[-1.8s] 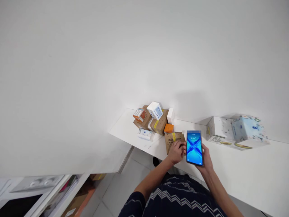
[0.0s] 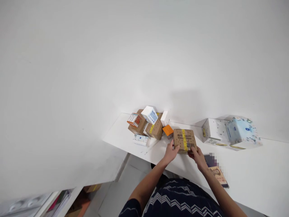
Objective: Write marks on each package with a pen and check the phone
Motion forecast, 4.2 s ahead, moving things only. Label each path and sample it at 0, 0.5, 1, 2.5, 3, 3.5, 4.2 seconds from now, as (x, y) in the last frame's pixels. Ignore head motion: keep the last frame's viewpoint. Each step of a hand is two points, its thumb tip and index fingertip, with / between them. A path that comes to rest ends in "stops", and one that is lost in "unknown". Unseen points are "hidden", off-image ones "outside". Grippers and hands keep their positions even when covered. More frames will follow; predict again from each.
brown cardboard box with yellow tape: (184, 140) (180, 141) (181, 127) (179, 128) stops
blue and white floral tissue pack: (244, 131) (244, 131) (244, 131) (185, 140) (174, 146) (173, 148) (176, 151)
left hand: (179, 146)/(175, 139) (175, 153)/(170, 144) (176, 136)/(172, 130) (174, 145)/(169, 134) (159, 141)/(160, 134) (157, 142)/(160, 138) (159, 144)/(164, 139)
right hand: (191, 147)/(191, 146) (189, 149)/(188, 147) (186, 133)/(186, 132) (190, 148)/(192, 140) (180, 159)/(187, 143) (179, 161)/(185, 142) (189, 149)/(185, 146)

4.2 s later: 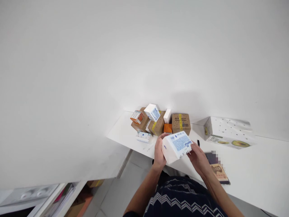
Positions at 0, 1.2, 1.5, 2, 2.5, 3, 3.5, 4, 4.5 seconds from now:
blue and white floral tissue pack: (177, 146) (178, 146) (181, 148) (176, 143) (178, 147) (175, 150) (172, 144) (176, 143) (177, 144)
black pen: (199, 143) (199, 143) (199, 143) (199, 143) (199, 143) (199, 143) (194, 148) (212, 148) (196, 148)
left hand: (161, 138)/(166, 134) (168, 151)/(162, 132) (169, 141)/(172, 137) (164, 138)/(167, 135) (174, 158)/(170, 138) (177, 159)/(171, 144) (176, 152)/(167, 137) (180, 151)/(171, 137) (181, 153)/(173, 138)
right hand: (191, 143)/(187, 141) (191, 148)/(190, 136) (182, 156)/(189, 137) (179, 153)/(185, 137) (184, 156)/(184, 139) (193, 148)/(194, 146) (196, 155)/(197, 156) (195, 145)/(194, 144) (182, 147)/(180, 147)

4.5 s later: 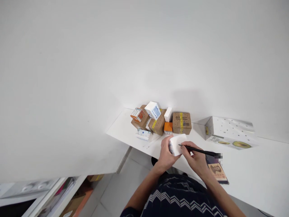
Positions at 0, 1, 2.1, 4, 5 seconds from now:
smartphone with picture case: (217, 169) (217, 169) (211, 164) (183, 162) (213, 168)
blue and white floral tissue pack: (178, 144) (174, 143) (172, 142) (172, 135) (175, 140)
black pen: (200, 151) (196, 143) (198, 151) stops
left hand: (182, 153)/(173, 137) (177, 151)/(167, 136) (175, 149)/(164, 135) (176, 145)/(170, 136) (178, 146)/(177, 133)
right hand: (183, 147)/(181, 147) (190, 145)/(191, 149) (207, 159)/(210, 157) (186, 149)/(172, 149) (209, 167)/(213, 163)

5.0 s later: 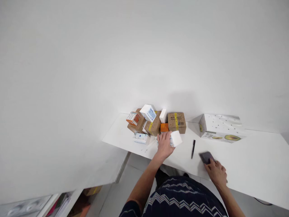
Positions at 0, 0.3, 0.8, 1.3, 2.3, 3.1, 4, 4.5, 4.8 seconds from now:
smartphone with picture case: (210, 163) (208, 164) (214, 167) stops
blue and white floral tissue pack: (172, 139) (176, 123) (178, 115) stops
white avocado-print Super Meal box: (220, 127) (220, 127) (220, 127) (223, 129) (175, 140) (169, 147) (171, 148) stops
left hand: (174, 145)/(172, 133) (179, 128)/(184, 117) (184, 128)/(189, 120) (201, 137)/(198, 130) (156, 147)/(155, 140) (176, 162)/(176, 153) (158, 148)/(162, 144) (162, 149)/(156, 144) (161, 150)/(155, 146)
right hand: (206, 163)/(210, 159) (206, 158)/(209, 155) (231, 141)/(237, 139) (234, 135)/(239, 136) (190, 154)/(190, 148) (183, 151)/(180, 152) (184, 146)/(179, 146) (187, 147)/(187, 146) (188, 147)/(188, 146)

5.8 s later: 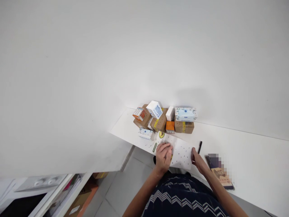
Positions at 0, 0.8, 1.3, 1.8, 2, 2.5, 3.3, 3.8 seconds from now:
smartphone with picture case: (220, 172) (220, 172) (220, 172) (220, 172) (220, 172) (220, 172) (220, 172) (214, 166)
black pen: (200, 148) (200, 148) (196, 150) (188, 140) (182, 141) (182, 142) (192, 149) (191, 148)
left hand: (169, 150)/(173, 147) (184, 158)/(184, 148) (185, 154)/(185, 145) (185, 153)/(184, 144) (185, 153)/(183, 143) (186, 153)/(182, 143) (185, 152)/(182, 148) (185, 152)/(182, 147)
right hand: (193, 147)/(189, 153) (191, 147)/(191, 148) (194, 145)/(196, 145) (187, 136)/(185, 136) (181, 138)/(180, 140) (181, 139)/(180, 141) (194, 152)/(190, 146) (209, 164)/(217, 159)

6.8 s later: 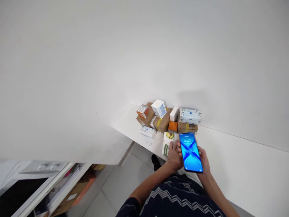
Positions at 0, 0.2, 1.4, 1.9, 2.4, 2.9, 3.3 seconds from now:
smartphone with picture case: (191, 153) (211, 154) (216, 180) stops
white avocado-print Super Meal box: hidden (177, 147) (185, 150) (235, 149) (224, 135) (218, 129) (218, 130)
right hand: (194, 146)/(184, 142) (215, 149)/(207, 144) (197, 159)/(198, 150) (256, 165)/(258, 156) (241, 144)/(244, 141) (231, 138)/(231, 138) (230, 149)/(230, 147)

